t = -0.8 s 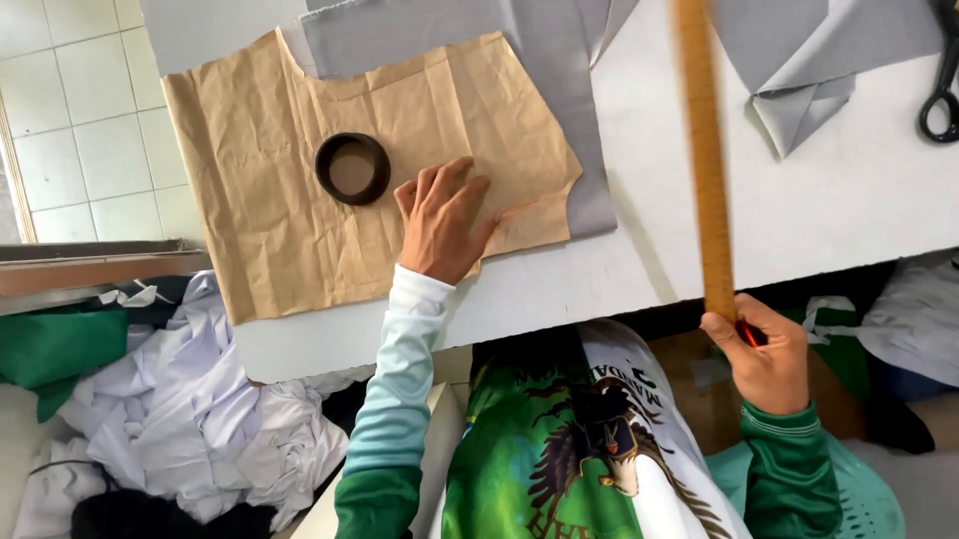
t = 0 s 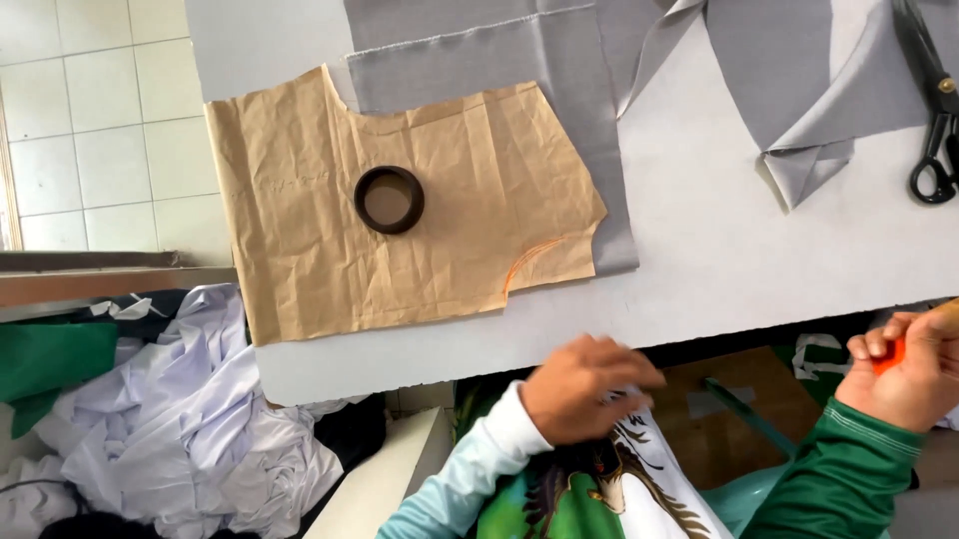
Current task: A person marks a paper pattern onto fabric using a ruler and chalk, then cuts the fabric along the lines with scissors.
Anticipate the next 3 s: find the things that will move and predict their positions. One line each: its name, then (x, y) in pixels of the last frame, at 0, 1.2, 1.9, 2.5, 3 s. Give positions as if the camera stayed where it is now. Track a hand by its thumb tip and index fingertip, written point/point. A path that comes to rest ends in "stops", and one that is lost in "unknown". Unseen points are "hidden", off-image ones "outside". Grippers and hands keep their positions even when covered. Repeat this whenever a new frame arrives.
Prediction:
wooden ruler: (945, 316) outside stops
orange tailor's chalk: (890, 356) (830, 280) stops
black scissors: (938, 102) (938, 102) (955, 107) (934, 113) (931, 374)
left hand: (651, 400)/(661, 381) (613, 393)/(623, 390) (678, 373)/(666, 355) (575, 243)/(571, 205) (584, 262)/(578, 194)
right hand: (922, 310)/(901, 327) (815, 250)/(827, 262) (952, 179)/outside (955, 162)/outside (923, 410)/(898, 397)

